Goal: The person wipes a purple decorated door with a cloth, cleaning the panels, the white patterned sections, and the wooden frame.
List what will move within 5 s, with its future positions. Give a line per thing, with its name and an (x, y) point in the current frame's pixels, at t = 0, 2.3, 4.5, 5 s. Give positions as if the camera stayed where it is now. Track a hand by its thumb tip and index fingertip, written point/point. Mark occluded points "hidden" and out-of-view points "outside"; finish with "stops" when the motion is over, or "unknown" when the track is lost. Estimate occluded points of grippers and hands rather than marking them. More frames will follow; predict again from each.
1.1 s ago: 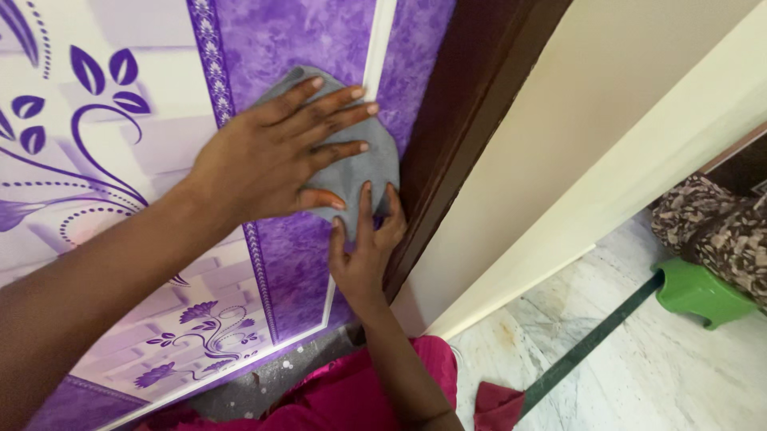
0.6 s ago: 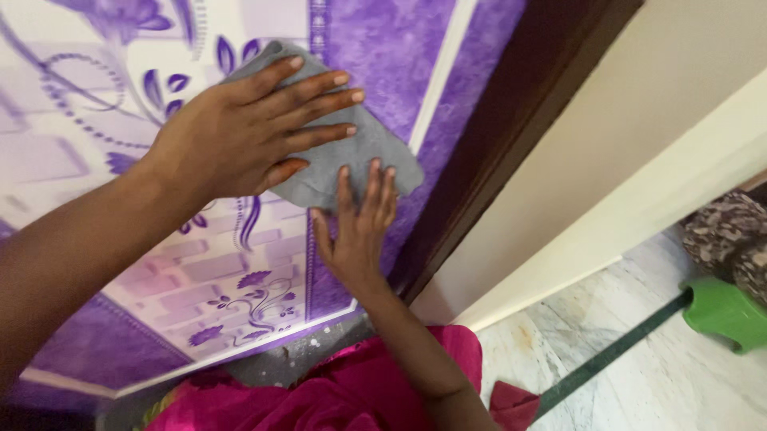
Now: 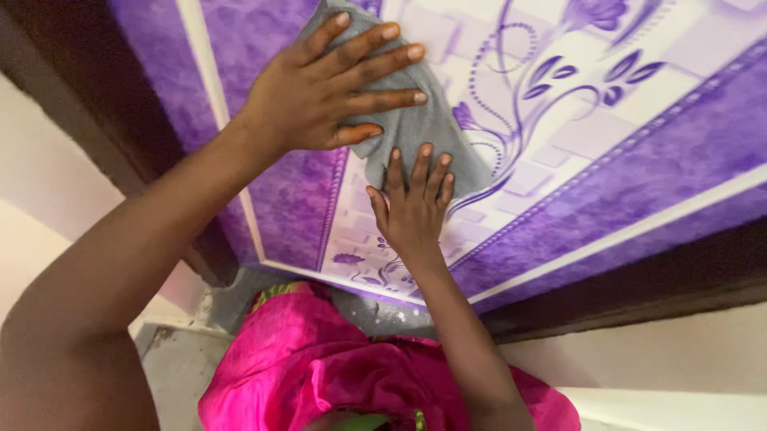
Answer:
grey cleaning cloth: (398, 105) (539, 42) hidden outside
right hand: (371, 188)/(397, 150) (531, 51)/(586, 7) unknown

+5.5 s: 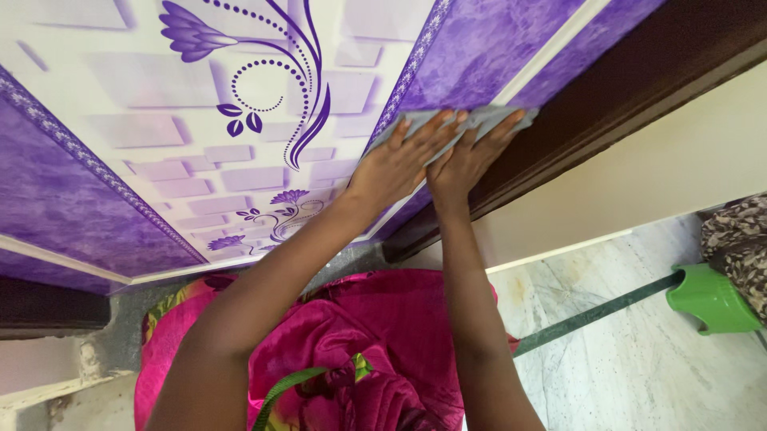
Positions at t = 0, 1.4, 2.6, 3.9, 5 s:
grey cleaning cloth: (461, 129) (318, 245) (433, 47) outside hidden
left hand: (432, 159)/(463, 125) (286, 266)/(299, 239) (478, 94)/outside outside unknown
right hand: (452, 138)/(483, 119) (316, 259)/(325, 236) (401, 144)/(442, 112) (405, 122)/(454, 86) (363, 134)/(409, 100)

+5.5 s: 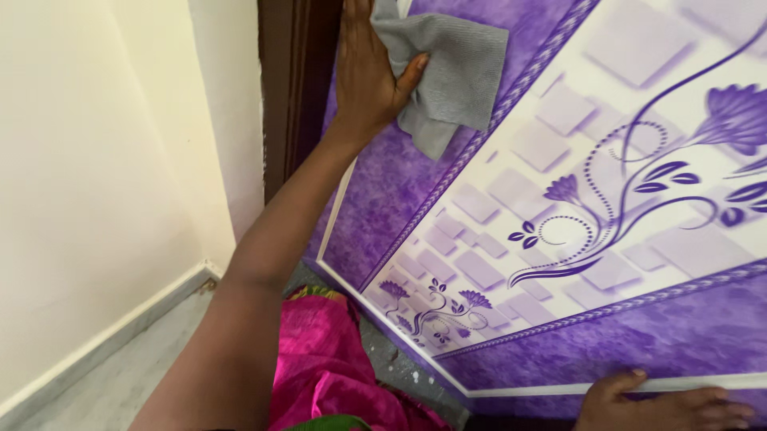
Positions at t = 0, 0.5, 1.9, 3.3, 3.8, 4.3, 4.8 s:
grey cleaning cloth: (437, 72) (364, 174) (428, 182) outside (621, 251) (490, 174) (511, 244)
left hand: (428, 58)/outside (365, 169)/(322, 128) (467, 194)/(408, 135) (712, 394)/outside (574, 313)/(690, 287) (489, 231)/(538, 171) (503, 298)/(553, 240)
right hand: (647, 372)/(730, 391) (637, 365)/(703, 378) (647, 364)/(723, 387) (658, 392)/(747, 426) (546, 312)/(597, 304) (474, 258)/(499, 229) (494, 328)/(510, 301)

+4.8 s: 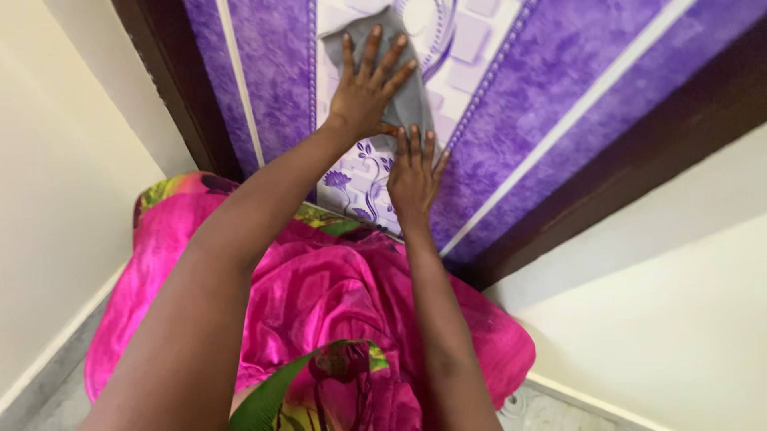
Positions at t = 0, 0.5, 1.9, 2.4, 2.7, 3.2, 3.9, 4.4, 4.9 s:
grey cleaning cloth: (386, 78) (494, 142) (424, 268) (442, 198) (432, 106) (384, 148) (386, 236) (336, 205) (338, 161)
left hand: (398, 132)/(414, 58) (480, 186)/(536, 133) (396, 273)/(424, 259) (429, 204)/(440, 182) (410, 126)/(407, 88) (381, 163)/(368, 136) (384, 262)/(367, 230) (328, 205)/(304, 197) (341, 167)/(303, 146)
right hand: (399, 160)/(402, 130) (478, 212)/(495, 185) (407, 276)/(435, 267) (436, 213)/(470, 203) (441, 124)/(466, 95) (390, 154)/(393, 131) (390, 244)/(384, 225) (341, 209)/(326, 189) (347, 176)/(347, 158)

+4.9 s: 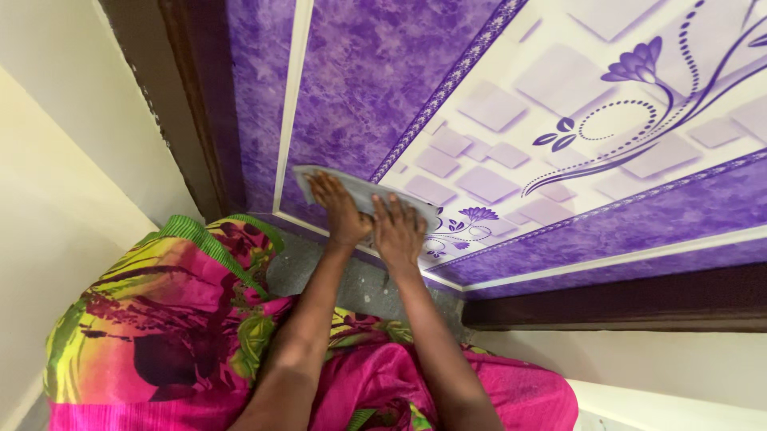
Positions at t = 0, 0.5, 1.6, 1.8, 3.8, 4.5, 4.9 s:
grey cleaning cloth: (366, 198) (501, 229) (329, 20) (260, 63) outside outside outside
left hand: (366, 200)/(326, 176) (481, 240)/(486, 205) (359, 126)/(320, 90) (304, 128)/(266, 107) (550, 74)/outside (720, 237)/outside (651, 258)/outside
right hand: (377, 218)/(378, 198) (507, 247)/(540, 231) (254, 35)/outside (204, 78)/(178, 29) unknown

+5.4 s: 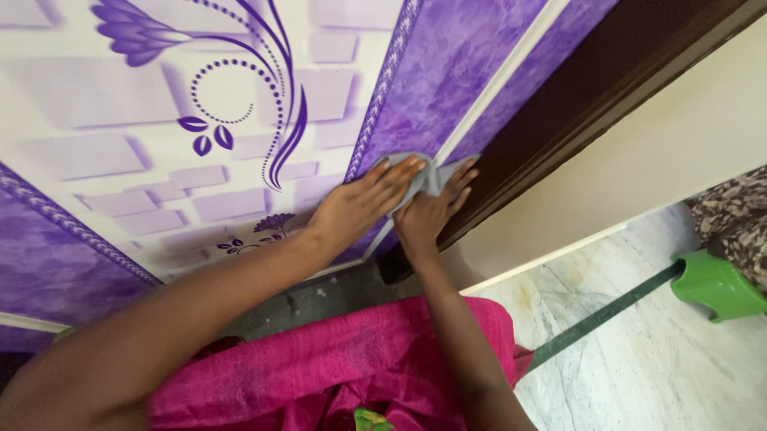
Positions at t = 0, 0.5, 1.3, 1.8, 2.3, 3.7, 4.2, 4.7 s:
grey cleaning cloth: (425, 177) (395, 224) (375, 249) (375, 245) (403, 200) outside outside hidden
left hand: (378, 208)/(412, 176) (361, 246)/(389, 224) (346, 267)/(361, 249) (342, 264)/(357, 246) (336, 234)/(376, 204) (273, 95)/(271, 27) outside outside
right hand: (414, 183)/(436, 156) (385, 236)/(400, 216) (356, 260)/(376, 241) (359, 243)/(365, 232) (399, 191)/(446, 171) outside unknown

